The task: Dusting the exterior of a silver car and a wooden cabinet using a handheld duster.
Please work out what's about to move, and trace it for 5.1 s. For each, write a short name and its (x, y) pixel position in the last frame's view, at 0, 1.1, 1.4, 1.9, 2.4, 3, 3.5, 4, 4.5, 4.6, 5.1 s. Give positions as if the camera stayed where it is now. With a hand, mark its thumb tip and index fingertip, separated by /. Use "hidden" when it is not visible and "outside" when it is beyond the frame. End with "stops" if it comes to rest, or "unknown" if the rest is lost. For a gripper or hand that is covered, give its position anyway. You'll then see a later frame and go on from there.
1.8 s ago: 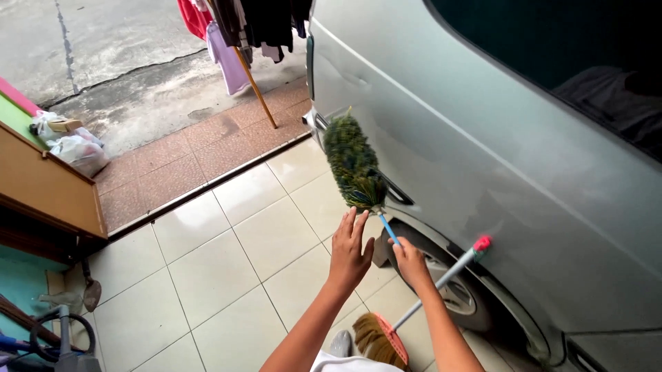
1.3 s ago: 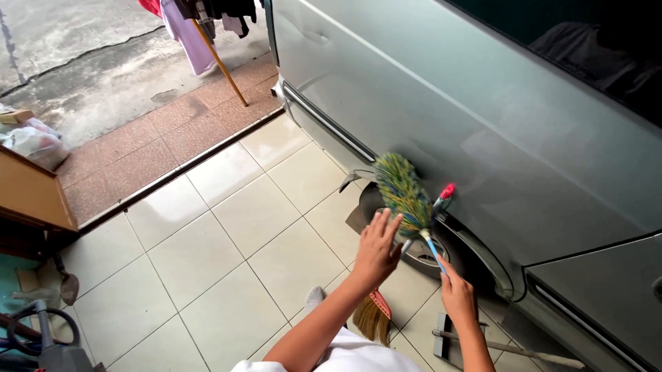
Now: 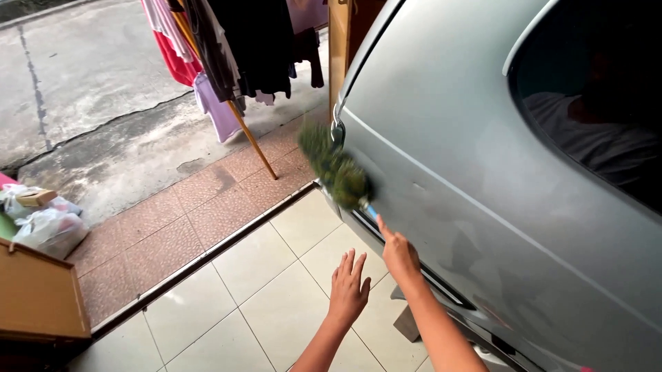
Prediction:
multicolored duster with blue handle: (342, 176) (491, 68) outside outside outside outside outside outside outside hidden hidden
left hand: (366, 279)/(364, 255) (399, 277)/(399, 250) (389, 255)/(382, 227) (353, 199)/(327, 172) (332, 191)/(305, 166) (337, 194)/(310, 171) (338, 198)/(312, 177) (343, 197)/(318, 174) (384, 213)/(363, 184) (381, 214)/(359, 187) (468, 254)/(444, 216)
right hand: (393, 243)/(378, 216) (624, 187)/(604, 143) outside outside outside outside outside outside outside unknown

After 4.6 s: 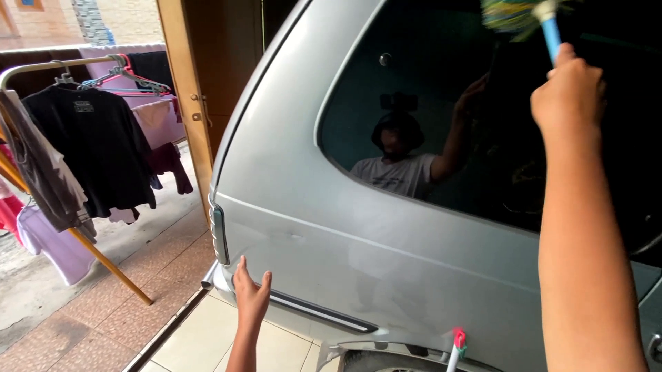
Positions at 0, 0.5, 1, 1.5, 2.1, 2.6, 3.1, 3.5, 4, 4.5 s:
multicolored duster with blue handle: (533, 12) (552, 20) outside outside (525, 195) (573, 138) (515, 117) (408, 217) (449, 230) (611, 299)
left hand: (267, 273)/(241, 258) (338, 274)/(314, 254) (431, 314)/(401, 288) (492, 341)/(462, 311) (430, 343)/(405, 315) (378, 362)/(352, 336) outside/(313, 354) outside/(337, 349) (379, 369)/(353, 337) outside/(360, 358)
right hand: (560, 78)/(556, 58) (597, 84)/(595, 49) outside outside (637, 291)/(622, 259) (547, 240)/(560, 213) (516, 193)/(525, 170) (512, 277)/(489, 255) (550, 310)/(523, 283) outside

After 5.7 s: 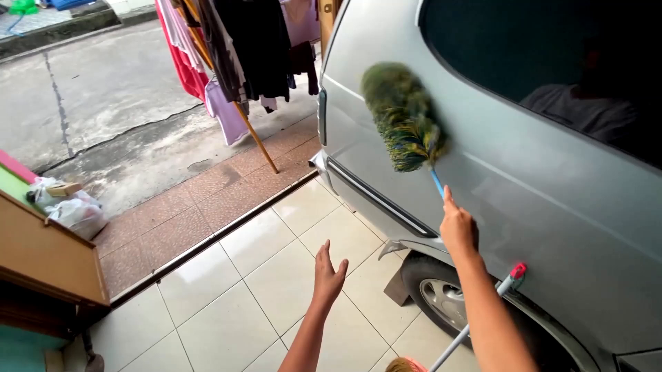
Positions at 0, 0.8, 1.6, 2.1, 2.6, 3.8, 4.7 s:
multicolored duster with blue handle: (410, 130) (394, 208) (568, 206) outside (586, 167) (445, 112) (380, 194)
left hand: (347, 262)/(329, 241) (337, 256)/(320, 236) (416, 273)/(404, 246) (462, 301)/(450, 272) (425, 244)/(417, 261) (344, 198)/(349, 179) (364, 220)/(366, 199)
right hand: (448, 209)/(446, 188) (436, 250)/(431, 237) (587, 337)/(585, 311) outside (595, 289)/(600, 273) (432, 215)/(439, 202) (412, 247)/(412, 235)

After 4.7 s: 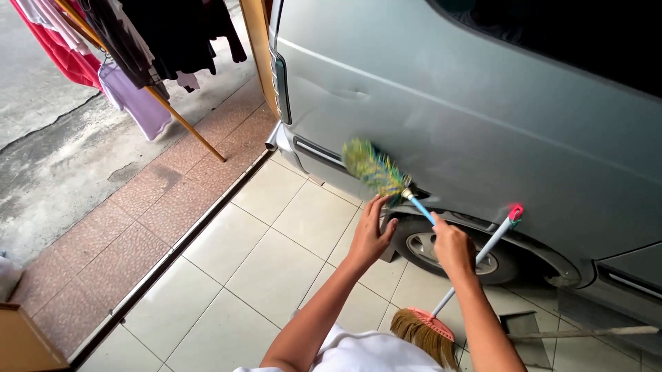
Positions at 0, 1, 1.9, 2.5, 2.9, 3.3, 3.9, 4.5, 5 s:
multicolored duster with blue handle: (384, 177) (294, 82) (256, 124) (264, 120) (282, 70) (259, 113) (243, 135) (249, 116) (255, 111)
left hand: (397, 220)/(390, 194) (276, 169)/(271, 150) (258, 154)/(255, 136) (271, 164)/(271, 155) (277, 161)/(282, 160) (287, 167)/(291, 171) (261, 171)/(264, 173) (231, 145)/(233, 146) (236, 134)/(240, 135)
right hand: (435, 227)/(430, 214) (331, 153)/(333, 148) (299, 156)/(301, 158) (295, 162)/(293, 166) (305, 151)/(299, 156) (296, 177)/(292, 179) (292, 161)/(291, 148) (266, 146)/(263, 143) (280, 152)/(278, 150)

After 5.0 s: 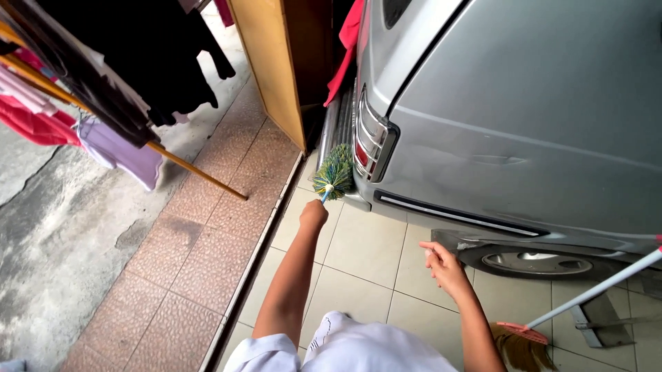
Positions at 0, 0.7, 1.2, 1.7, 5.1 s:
multicolored duster with blue handle: (333, 176) (340, 153) (327, 129) outside outside
left hand: (319, 210)/(320, 208) (337, 179)/(335, 178) (316, 153)/(319, 162) (361, 69)/(364, 37) outside
right hand: (429, 253)/(420, 246) (502, 299)/(493, 288) (481, 272)/(472, 263) (460, 252)/(449, 246) unknown

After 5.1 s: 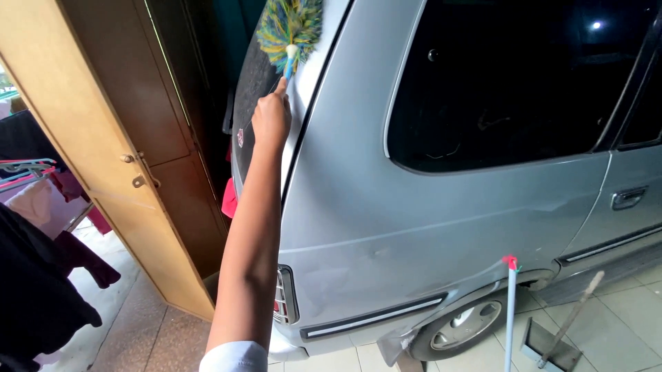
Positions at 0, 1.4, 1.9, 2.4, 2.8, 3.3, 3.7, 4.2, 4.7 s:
multicolored duster with blue handle: (291, 33) (268, 60) (254, 87) (243, 100) (234, 103) (227, 55) (236, 98) (210, 85) (215, 97)
left hand: (284, 100)/(284, 82) (262, 114)/(263, 94) (246, 150)/(253, 127) (229, 159)/(241, 133) (219, 194)/(223, 165) (217, 104)/(228, 84) (216, 189)/(219, 159) (200, 157)/(209, 128) (207, 161)/(210, 133)

